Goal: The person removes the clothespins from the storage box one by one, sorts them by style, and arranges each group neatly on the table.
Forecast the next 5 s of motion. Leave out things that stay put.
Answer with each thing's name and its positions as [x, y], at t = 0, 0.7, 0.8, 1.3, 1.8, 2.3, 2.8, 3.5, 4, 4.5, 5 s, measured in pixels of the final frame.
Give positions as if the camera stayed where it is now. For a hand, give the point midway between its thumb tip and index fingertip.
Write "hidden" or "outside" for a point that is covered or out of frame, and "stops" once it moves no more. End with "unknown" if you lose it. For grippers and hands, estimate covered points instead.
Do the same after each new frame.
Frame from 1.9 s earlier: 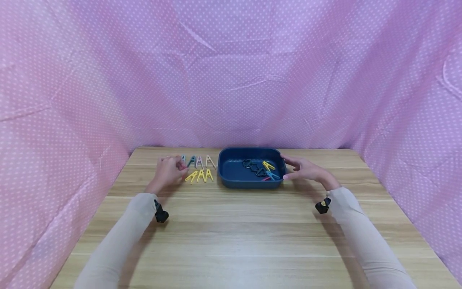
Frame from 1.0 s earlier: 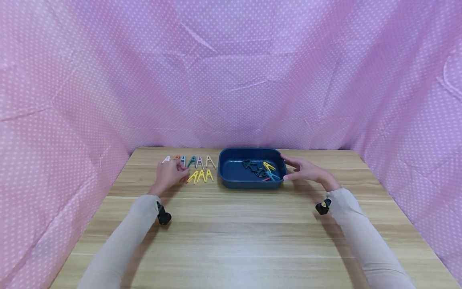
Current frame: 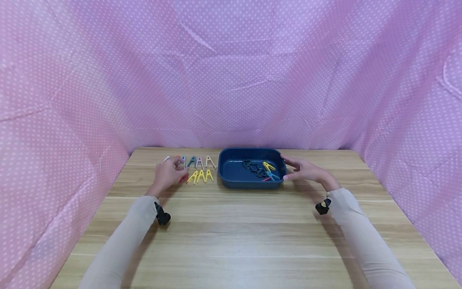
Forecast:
left hand: [183, 167] [188, 163] [190, 162] [209, 156] [239, 157] [261, 162] [267, 164] stops

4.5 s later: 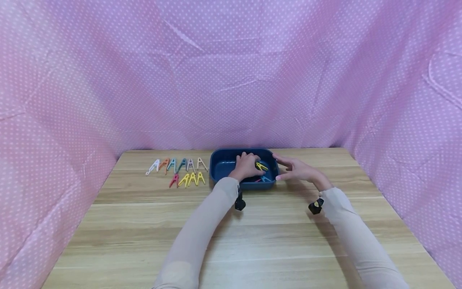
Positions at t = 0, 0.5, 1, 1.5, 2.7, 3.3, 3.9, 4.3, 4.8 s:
yellow clothespin: [261, 167] [260, 165] [259, 167] [258, 168] [251, 161] [235, 162] [207, 162] [189, 167] [172, 173]
left hand: [261, 167] [258, 166] [258, 169] [257, 170] [250, 164] [232, 164] [203, 165] [186, 168] [167, 176]

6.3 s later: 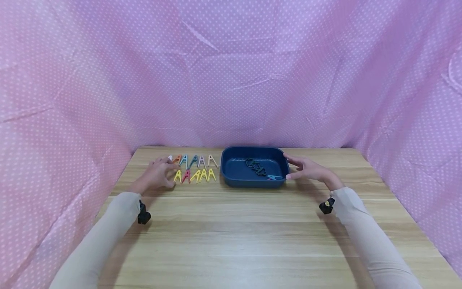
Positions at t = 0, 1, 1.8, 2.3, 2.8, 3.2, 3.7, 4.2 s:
left hand: [174, 178] [184, 168] [219, 160] [250, 162] [269, 170] [271, 174] [269, 176] [268, 174]

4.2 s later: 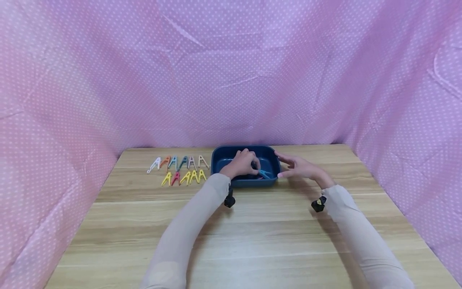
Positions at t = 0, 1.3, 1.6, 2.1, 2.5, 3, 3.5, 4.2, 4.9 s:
blue clothespin: [264, 173] [239, 162] [230, 155] [206, 151] [184, 151] [162, 161] [151, 168] [152, 179] [154, 179]
left hand: [259, 173] [234, 157] [225, 151] [199, 148] [179, 151] [161, 161] [150, 169] [150, 172] [151, 173]

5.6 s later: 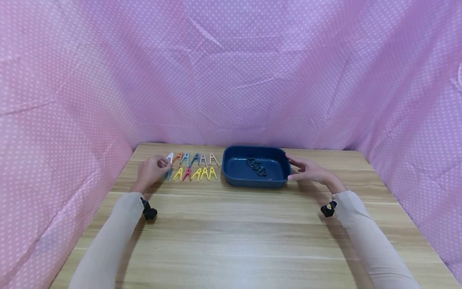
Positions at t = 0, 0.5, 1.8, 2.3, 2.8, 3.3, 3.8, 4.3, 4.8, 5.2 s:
left hand: [166, 166] [167, 164] [234, 156] [254, 160] [259, 167] [259, 169] [257, 172] [256, 174] [256, 174] [252, 169]

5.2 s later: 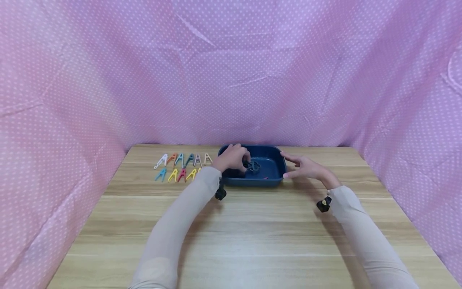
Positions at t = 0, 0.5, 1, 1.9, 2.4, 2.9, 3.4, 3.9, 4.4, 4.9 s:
dark green flower-shaped clip: [254, 166] [245, 161] [228, 156] [206, 165] [205, 177] [204, 184] [203, 187] stops
left hand: [247, 168] [237, 163] [219, 160] [196, 173] [197, 186] [196, 192] [197, 196] [199, 197] [199, 195] [204, 181]

